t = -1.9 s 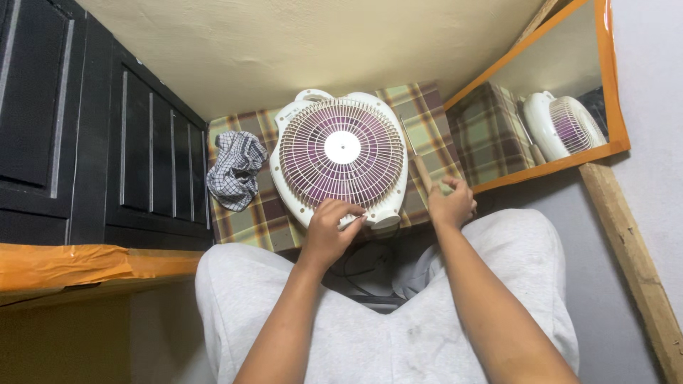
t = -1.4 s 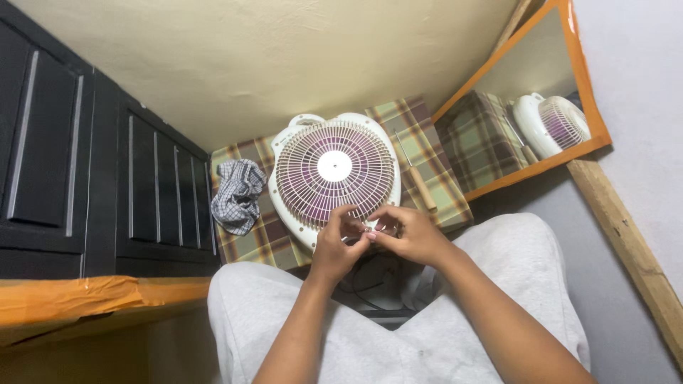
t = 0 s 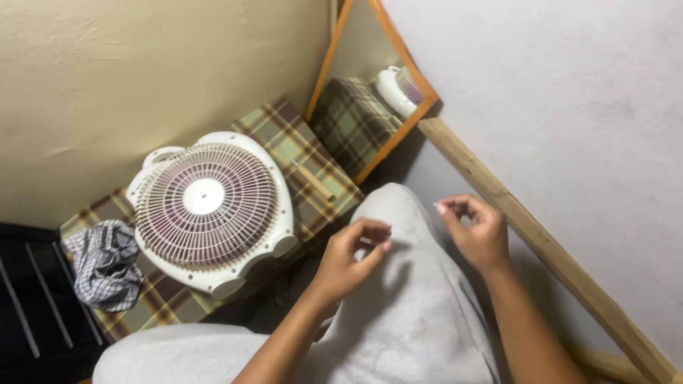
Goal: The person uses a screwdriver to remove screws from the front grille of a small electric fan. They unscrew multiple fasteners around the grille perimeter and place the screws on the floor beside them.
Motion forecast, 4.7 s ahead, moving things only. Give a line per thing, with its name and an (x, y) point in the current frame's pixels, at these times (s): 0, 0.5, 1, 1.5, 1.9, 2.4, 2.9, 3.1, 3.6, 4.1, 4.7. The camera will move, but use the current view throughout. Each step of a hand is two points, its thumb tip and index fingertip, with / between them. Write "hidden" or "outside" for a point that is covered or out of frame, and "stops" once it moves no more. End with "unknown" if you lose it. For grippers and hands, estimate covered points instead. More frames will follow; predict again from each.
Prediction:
white and purple electric fan: (206, 199) (206, 199) (206, 199) (206, 199) (206, 199) (206, 199) (206, 214) (213, 211) (214, 211) (216, 211) (217, 217)
wooden-handled screwdriver: (302, 171) (302, 171) (302, 171) (302, 171) (302, 171) (308, 175) (300, 179) (293, 178) (289, 168) (292, 163) (287, 162)
small metal screw: (437, 205) (468, 163) (463, 163) (472, 170) stops
left hand: (388, 246)/(388, 230) (452, 168)/(446, 153) (445, 170)/(443, 156) (380, 184)/(374, 175) (215, 301)/(205, 295) (214, 296)/(191, 300) (218, 294)/(181, 285) (214, 291)/(182, 285) (165, 265)/(186, 262) (181, 248)/(173, 260) (177, 245)/(163, 252)
right hand: (440, 209)/(440, 206) (473, 166)/(474, 164) (470, 165)/(474, 160) (400, 162)/(401, 159) (304, 209)/(306, 201) (313, 212)/(323, 188) (297, 197)/(305, 206) (282, 197)/(288, 213) (282, 197)/(290, 197) (276, 180)/(278, 191) (279, 194)/(282, 194)

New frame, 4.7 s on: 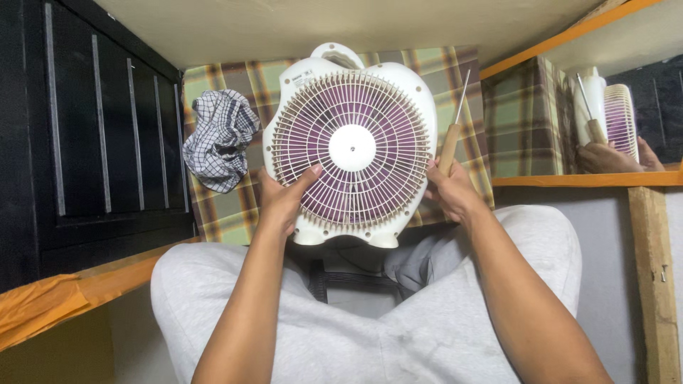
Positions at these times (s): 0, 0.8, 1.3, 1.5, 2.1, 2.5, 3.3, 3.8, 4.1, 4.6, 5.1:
white and purple electric fan: (352, 148) (359, 164) (360, 166) (358, 170) (365, 172) (363, 171) (365, 170) stops
wooden-handled screwdriver: (454, 130) (446, 185) (474, 148) (483, 129) (439, 132) (433, 136) (540, 181) (473, 258) (454, 255) (439, 269) (439, 286)
left hand: (317, 167)/(288, 157) (319, 165)/(281, 134) (356, 203)/(303, 163) (384, 257)/(335, 182) (353, 264)/(346, 175) (350, 264)/(347, 173) (381, 250)/(368, 177) (380, 248)/(368, 184) (381, 248)/(369, 183) (360, 260)/(370, 178) (358, 252)/(369, 179)
right hand: (427, 162)/(427, 161) (413, 213)/(414, 211) (444, 175)/(446, 185) (458, 159)/(464, 157) (433, 170)/(439, 160) (430, 172)/(440, 163) (586, 216)/(604, 207) (505, 274)/(504, 240) (464, 268)/(465, 235) (426, 285)/(435, 256) (428, 312)/(441, 282)

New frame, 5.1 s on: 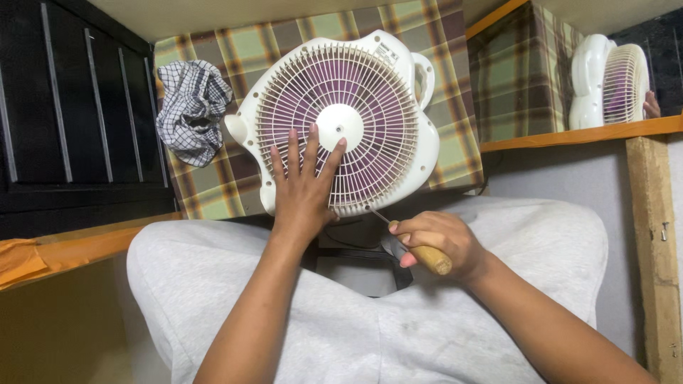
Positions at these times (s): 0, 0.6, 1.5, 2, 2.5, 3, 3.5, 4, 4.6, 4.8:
wooden-handled screwdriver: (403, 235) (401, 223) (397, 223) (406, 230) (416, 232) hidden hidden hidden hidden hidden
left hand: (340, 219)/(344, 142) (339, 218)/(343, 140) (347, 219)/(351, 147) (430, 251)/(419, 226) (431, 251)/(427, 226) (406, 255)/(428, 248) (410, 270)/(428, 251) (404, 261)/(430, 247) (413, 259)/(436, 241) (420, 254)/(431, 234)
right hand: (399, 265)/(411, 235) (400, 257)/(405, 223) (389, 231)/(382, 215) (394, 233)/(396, 213) (398, 234)/(405, 228) (406, 241)/(391, 230) (393, 246)/(387, 235) (398, 241)/(395, 228) (402, 237)/(391, 216) (400, 238)/(398, 194)

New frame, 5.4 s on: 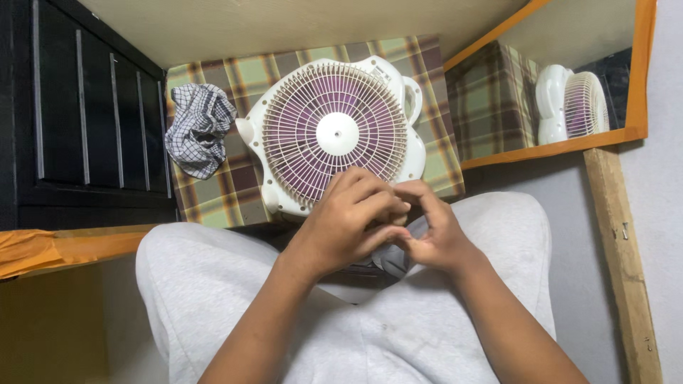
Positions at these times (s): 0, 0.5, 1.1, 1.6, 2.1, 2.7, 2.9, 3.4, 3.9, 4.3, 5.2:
left hand: (404, 239)/(400, 214) (394, 225)/(401, 208) (398, 218)/(399, 200) (400, 230)/(389, 206) (398, 225)/(395, 196) (391, 224)/(400, 193) (393, 221)/(397, 192) (392, 217)/(395, 170) (396, 231)/(403, 171) (397, 234)/(404, 190) (402, 229)/(405, 186)
right hand: (386, 238)/(390, 199) (391, 220)/(379, 200) (389, 214)/(378, 196) (387, 217)/(384, 200) (391, 215)/(383, 200) (391, 216)/(385, 188) (384, 221)/(386, 190) (383, 220)/(388, 182) (392, 224)/(384, 200) (389, 225)/(383, 205) (393, 220)/(390, 201)

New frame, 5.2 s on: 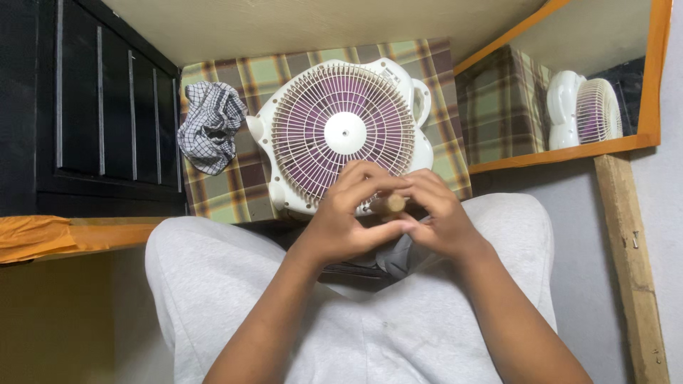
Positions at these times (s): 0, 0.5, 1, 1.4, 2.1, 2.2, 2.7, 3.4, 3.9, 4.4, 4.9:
wooden-handled screwdriver: (388, 204) (384, 201) (390, 205) (395, 207) (395, 196) (395, 204) (393, 204) (401, 200) (403, 206) (402, 203) (437, 200)
left hand: (404, 226)/(407, 184) (399, 220)/(399, 188) (401, 220)/(400, 190) (403, 225)/(403, 197) (402, 217)/(404, 198) (402, 219)/(403, 199) (398, 215)/(404, 196) (397, 216)/(398, 193) (402, 220)/(402, 197) (361, 204)/(359, 190) (344, 214)/(343, 196)
right hand: (396, 218)/(393, 199) (387, 215)/(387, 193) (384, 216)/(391, 192) (386, 221)/(392, 200) (387, 218)/(394, 196) (388, 216)/(394, 197) (394, 224)/(392, 205) (392, 224)/(400, 188) (393, 224)/(393, 195) (397, 214)/(403, 188) (477, 199)/(487, 181)

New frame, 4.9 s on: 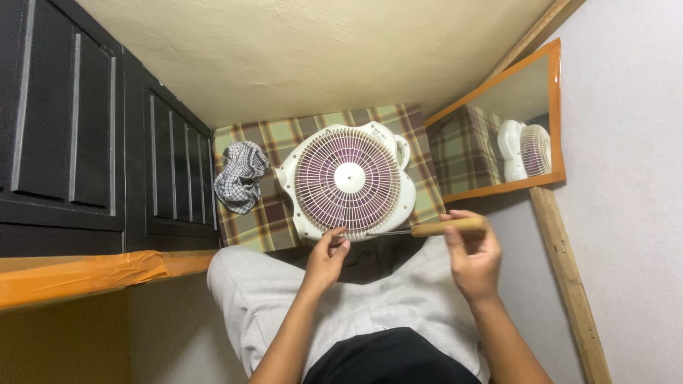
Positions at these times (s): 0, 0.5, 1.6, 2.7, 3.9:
wooden-handled screwdriver: (418, 229) (424, 234) (422, 201) stops
small metal screw: (345, 236) (349, 238) (363, 261) (428, 258) (576, 238)
left hand: (349, 242)/(347, 228) (346, 236)/(350, 231) (363, 257)/(368, 252) (428, 257)/(426, 253) (535, 244)/(536, 241)
right hand: (445, 228)/(451, 215) (470, 226)/(465, 219) (426, 201)/(427, 203) (436, 261)/(432, 253) (584, 243)/(586, 239)

